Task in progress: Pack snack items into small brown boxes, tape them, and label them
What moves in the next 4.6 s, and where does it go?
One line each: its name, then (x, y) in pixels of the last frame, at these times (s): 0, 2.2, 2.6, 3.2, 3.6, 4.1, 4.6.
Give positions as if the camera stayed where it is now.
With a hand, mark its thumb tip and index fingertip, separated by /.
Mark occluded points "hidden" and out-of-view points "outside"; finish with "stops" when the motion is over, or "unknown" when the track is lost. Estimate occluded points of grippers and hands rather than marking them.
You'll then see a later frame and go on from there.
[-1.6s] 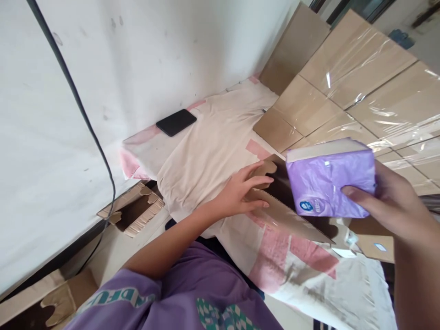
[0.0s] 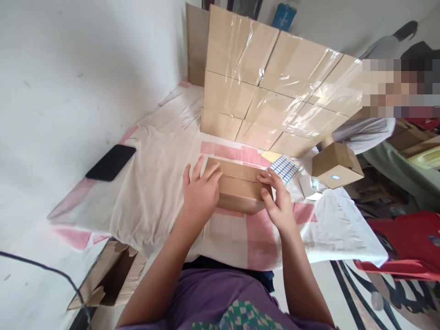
small brown cardboard box: (237, 185) (233, 184) (231, 182) (226, 183) stops
piece of clear tape: hidden hidden hidden (311, 198) (268, 185) (247, 178) (242, 174)
left hand: (215, 179)/(225, 171) (250, 203)/(247, 180) (249, 202)/(246, 179) (249, 200)/(248, 176) (250, 198)/(247, 175) (250, 195)/(242, 177) (248, 192)/(238, 176)
right hand: (264, 188)/(268, 167) (320, 183)/(317, 186) (317, 192)/(323, 197) (311, 196)/(316, 199) (279, 189)/(276, 191) (254, 181)/(249, 181) (247, 176)/(244, 178)

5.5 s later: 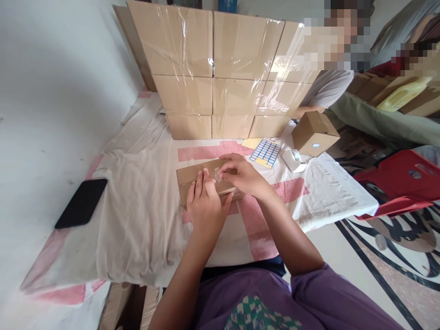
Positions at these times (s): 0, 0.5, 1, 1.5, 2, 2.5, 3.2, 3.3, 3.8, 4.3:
small brown cardboard box: (208, 183) (208, 183) (210, 182) (213, 182) (213, 179) (205, 171) stops
piece of clear tape: (219, 175) (217, 172) (219, 170) (217, 167) (215, 164) (213, 161) stops
left hand: (229, 189)/(216, 178) (228, 190)/(219, 179) (228, 189)/(219, 179) (227, 191)/(224, 182) (227, 185)/(223, 175) (274, 185)/(274, 168) (265, 166)/(258, 157) (264, 165)/(259, 159) (259, 159)/(260, 157) (258, 157)/(259, 156)
right hand: (221, 175)/(218, 178) (221, 173)/(218, 176) (223, 172)/(225, 168) (217, 170)/(219, 162) (231, 154)/(229, 154) (278, 148)/(276, 150) (265, 155)/(269, 158) (265, 156)/(268, 158) (263, 155)/(265, 157) (267, 157)/(270, 160)

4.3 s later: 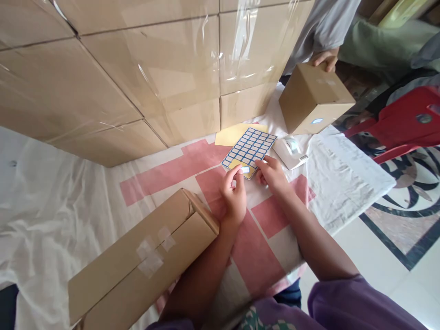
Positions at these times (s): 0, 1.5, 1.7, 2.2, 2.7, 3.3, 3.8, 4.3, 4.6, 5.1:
small brown cardboard box: (144, 262) (144, 262) (163, 257) (174, 260) (177, 257) (186, 253) (185, 260) (188, 313) outside (277, 178)
small blue-bordered label sticker: (245, 170) (228, 209) (223, 219) (228, 223) (229, 223) (227, 227) (227, 236) hidden hidden hidden
piece of clear tape: (148, 258) hidden (149, 259) (163, 258) (162, 259) (167, 257) (171, 260) hidden hidden hidden
left hand: (240, 171)/(242, 166) (183, 293)/(164, 257) (129, 260)/(132, 222) (139, 259)/(146, 224) (140, 259)/(145, 223) (142, 260)/(144, 224) (146, 261)/(148, 227) (158, 271)/(161, 236) (167, 304)/(174, 276) unknown
right hand: (252, 161)/(258, 164) (221, 205)/(220, 194) (213, 219)/(213, 206) (215, 230)/(217, 217) (215, 230)/(219, 219) (213, 228)/(200, 205) (217, 239)/(199, 215) (235, 313)/(211, 226) outside/(266, 239) unknown

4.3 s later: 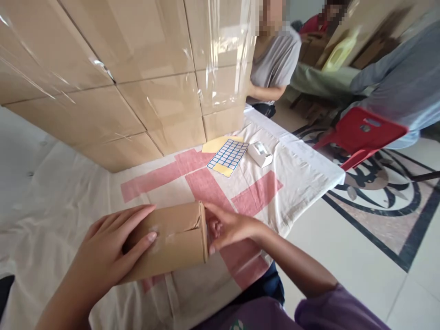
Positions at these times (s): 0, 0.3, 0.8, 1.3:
small brown cardboard box: (168, 240) (187, 261) (231, 154) (251, 105)
left hand: (149, 232)/(153, 209) (154, 238)/(160, 215) unknown
right hand: (207, 259)/(193, 203) (227, 291)/(236, 210) unknown

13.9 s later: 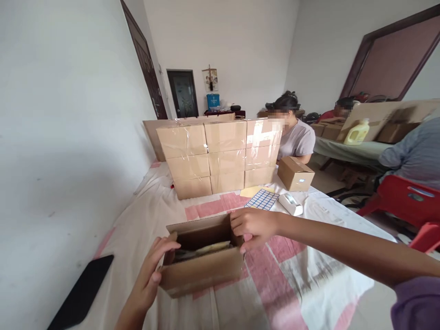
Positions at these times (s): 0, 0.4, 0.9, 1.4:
left hand: (161, 275)/(179, 249) (157, 283)/(163, 267) (172, 279)/(171, 252) (164, 273)/(151, 255)
right hand: (241, 260)/(248, 241) (227, 234)/(239, 236) (223, 235)/(213, 230) (225, 216)/(220, 212)

